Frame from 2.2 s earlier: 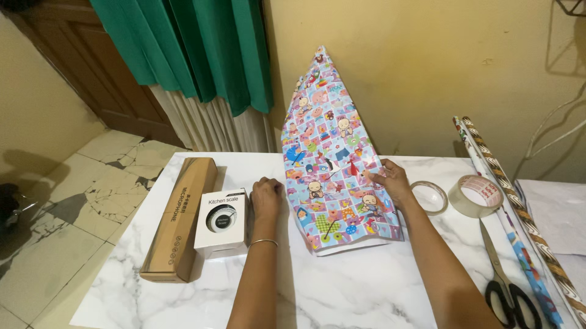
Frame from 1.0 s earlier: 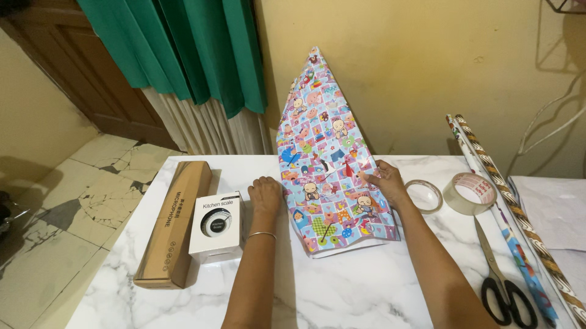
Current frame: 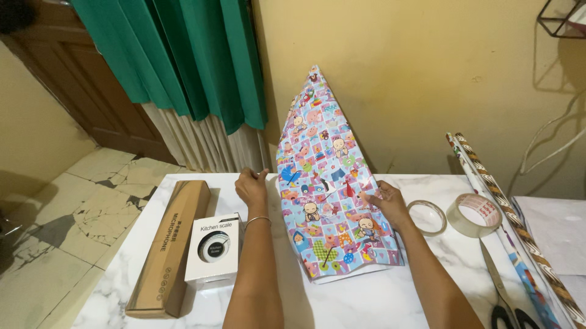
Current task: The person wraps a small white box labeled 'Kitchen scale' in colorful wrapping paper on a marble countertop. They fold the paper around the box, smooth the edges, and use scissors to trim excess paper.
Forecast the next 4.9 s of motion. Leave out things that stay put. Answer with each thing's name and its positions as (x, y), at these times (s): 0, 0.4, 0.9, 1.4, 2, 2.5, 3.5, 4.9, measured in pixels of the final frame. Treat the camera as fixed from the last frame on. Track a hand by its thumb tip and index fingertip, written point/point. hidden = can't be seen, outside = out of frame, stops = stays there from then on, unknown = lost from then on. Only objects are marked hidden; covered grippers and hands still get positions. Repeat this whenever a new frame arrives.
colorful cartoon wrapping paper sheet: (332, 190) (331, 190) (332, 187) (324, 180) (317, 201) (320, 197) (316, 195) (328, 199)
left hand: (265, 173)/(256, 179) (267, 169)/(262, 168) (290, 187)/(279, 192) (293, 200)/(287, 197) (290, 232)/(281, 210) (318, 251)/(295, 212) (303, 271)/(310, 261) (291, 229)/(269, 221)
right hand: (364, 196)/(366, 188) (363, 196)/(364, 187) (363, 196)/(364, 186) (365, 196)/(365, 183) (353, 203)/(361, 193) (351, 218)/(366, 182) (327, 260)/(337, 223) (375, 212)/(379, 212)

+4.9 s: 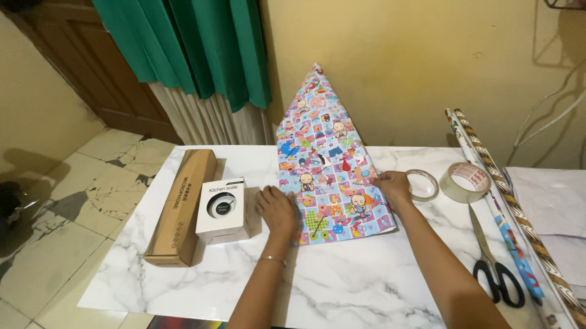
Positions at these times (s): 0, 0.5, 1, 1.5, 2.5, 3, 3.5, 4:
colorful cartoon wrapping paper sheet: (327, 167) (320, 163) (313, 172) (311, 171) (310, 175) (319, 177) (315, 182) (318, 186)
left hand: (292, 193)/(272, 186) (283, 185)/(282, 188) (280, 193)/(270, 176) (275, 188)/(272, 181) (286, 197)/(290, 183) (307, 196)/(290, 184) (290, 196)/(273, 167) (257, 204)/(227, 181)
right hand: (370, 180)/(374, 180) (362, 177)/(365, 176) (350, 181)/(366, 178) (350, 185)/(362, 181) (360, 191)/(360, 175) (307, 193)/(304, 177) (311, 195)/(325, 169) (314, 196)/(329, 174)

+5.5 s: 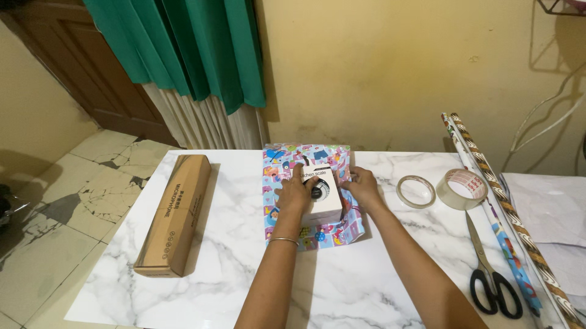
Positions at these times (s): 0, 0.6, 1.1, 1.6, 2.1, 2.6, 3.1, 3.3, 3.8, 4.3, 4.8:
colorful cartoon wrapping paper sheet: (309, 187) (307, 189) (309, 189) (308, 190) (307, 193) (293, 188) (290, 193) (294, 189) (297, 197) (302, 197) (307, 198)
white kitchen scale box: (319, 195) (317, 196) (317, 195) (316, 196) (317, 197) (311, 204) (307, 206) (308, 206) (309, 204) (314, 202) (360, 180)
left hand: (318, 179)/(301, 166) (305, 171)/(277, 160) (297, 184)/(259, 187) (293, 184)/(280, 187) (275, 175)/(263, 168) (255, 174)/(244, 169) (259, 184)/(253, 185) (278, 187)/(268, 184) (266, 200)/(251, 196) (263, 201)/(255, 192) (281, 199)/(259, 191)
right hand: (343, 184)/(346, 172) (324, 184)/(336, 173) (324, 183)/(333, 175) (324, 184)/(332, 177) (325, 185)/(329, 176) (318, 189)/(323, 174) (315, 191)/(330, 169) (316, 195)/(319, 169) (316, 191)/(326, 182) (322, 188)/(333, 182) (371, 168)/(383, 171)

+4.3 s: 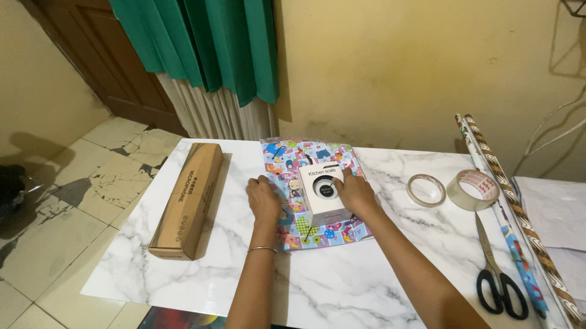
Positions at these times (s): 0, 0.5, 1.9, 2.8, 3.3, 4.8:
colorful cartoon wrapping paper sheet: (312, 188) (318, 189) (297, 191) (298, 190) (297, 190) (312, 185)
white kitchen scale box: (325, 194) (372, 174) (395, 169) stops
left hand: (274, 191)/(266, 182) (291, 189)/(271, 180) (264, 182)/(266, 183) (266, 181)/(262, 184) (260, 178)/(256, 178) (275, 176)/(268, 174)
right hand: (334, 180)/(345, 175) (383, 163)/(395, 166) (327, 182)/(347, 171) (339, 181)/(339, 183) (338, 174)/(340, 179) (285, 239)/(282, 190)

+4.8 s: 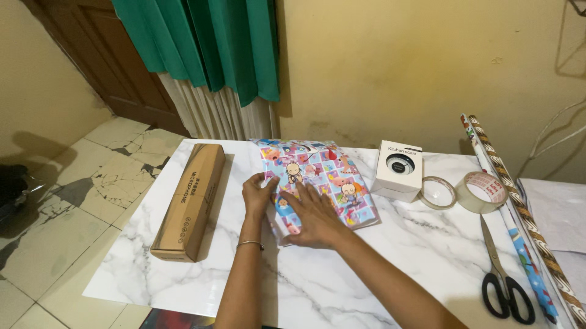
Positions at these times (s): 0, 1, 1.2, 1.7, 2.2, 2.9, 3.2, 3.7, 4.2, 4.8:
colorful cartoon wrapping paper sheet: (314, 187) (306, 156) (310, 152) (306, 156) (312, 156) (316, 164) (332, 161) (334, 166) stops
white kitchen scale box: (398, 171) hidden hidden (399, 170) (394, 180) (379, 153) (337, 175) (310, 192) stops
left hand: (277, 178)/(270, 176) (249, 194)/(235, 179) (310, 207)/(283, 165) (330, 194)/(337, 176) (344, 193)/(342, 177) (374, 203)/(361, 188) (356, 215)/(350, 217) (273, 219)/(258, 197) (266, 205)/(247, 181) (292, 192)/(270, 179)
right hand: (287, 243)/(284, 193) (396, 144)/(401, 145) (399, 149)/(405, 149) (406, 155)/(426, 143) (400, 162)/(413, 155) (394, 144)/(414, 139) (347, 171)/(367, 167) (317, 185)/(335, 183) (313, 190)/(325, 173) (312, 189)/(326, 167)

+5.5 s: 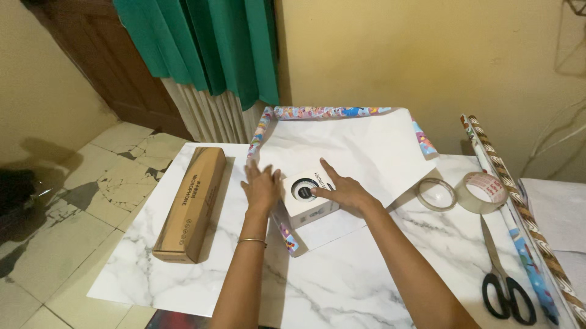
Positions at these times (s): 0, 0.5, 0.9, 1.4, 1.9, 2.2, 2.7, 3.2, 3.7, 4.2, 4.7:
colorful cartoon wrapping paper sheet: (335, 164) (334, 164) (304, 167) (306, 157) (315, 154) (289, 168) (285, 168) (281, 171) (298, 172) (306, 173) (303, 171)
white kitchen scale box: (308, 196) (309, 196) (323, 194) (329, 194) (331, 192) (338, 192) (339, 189) (336, 192) (357, 183) (361, 187) (363, 184)
left hand: (280, 174)/(272, 168) (251, 182)/(240, 163) (255, 190)/(231, 182) (266, 175)/(253, 154) (272, 171)/(264, 157) (274, 203)/(270, 177) (359, 210)/(348, 168) (343, 207)/(310, 166) (368, 211)/(349, 166) (363, 213)/(351, 180) (384, 204)/(357, 160)
right hand: (312, 192)/(325, 160) (314, 193)/(326, 163) (334, 184)/(330, 161) (336, 182)/(330, 165) (342, 184)/(365, 177) (345, 179)/(348, 171) (347, 174)/(358, 167) (363, 194)/(373, 193) (381, 179)/(390, 171) (390, 170)/(395, 158) (377, 171)/(381, 148)

